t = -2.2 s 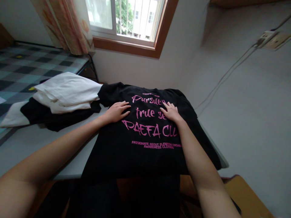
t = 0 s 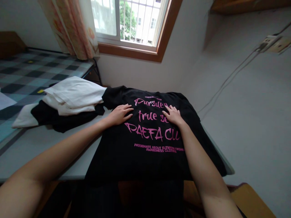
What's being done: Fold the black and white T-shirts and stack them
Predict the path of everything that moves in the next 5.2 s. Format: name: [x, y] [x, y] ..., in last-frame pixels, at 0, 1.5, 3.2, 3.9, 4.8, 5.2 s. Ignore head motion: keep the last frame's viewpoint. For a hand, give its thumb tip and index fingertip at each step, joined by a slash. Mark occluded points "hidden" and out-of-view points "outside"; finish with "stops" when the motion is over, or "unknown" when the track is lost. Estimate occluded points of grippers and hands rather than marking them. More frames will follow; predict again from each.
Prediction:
white T-shirt: [75, 95] [75, 95] [75, 95] [75, 95] [67, 95] [88, 97]
left hand: [133, 115]/[134, 110] [133, 115]/[134, 110] [94, 82]/[94, 76] [120, 113]/[122, 111] [102, 103]/[99, 91] unknown

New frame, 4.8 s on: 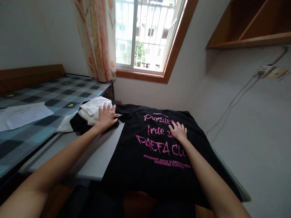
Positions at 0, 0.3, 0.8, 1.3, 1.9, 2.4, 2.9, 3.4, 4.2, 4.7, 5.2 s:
white T-shirt: [95, 110] [109, 113] [131, 116] [155, 120] [156, 124] stops
right hand: [169, 125]/[172, 121] [170, 125]/[173, 122] [171, 125]/[172, 122] [186, 119]/[174, 116] [172, 124]/[172, 121] stops

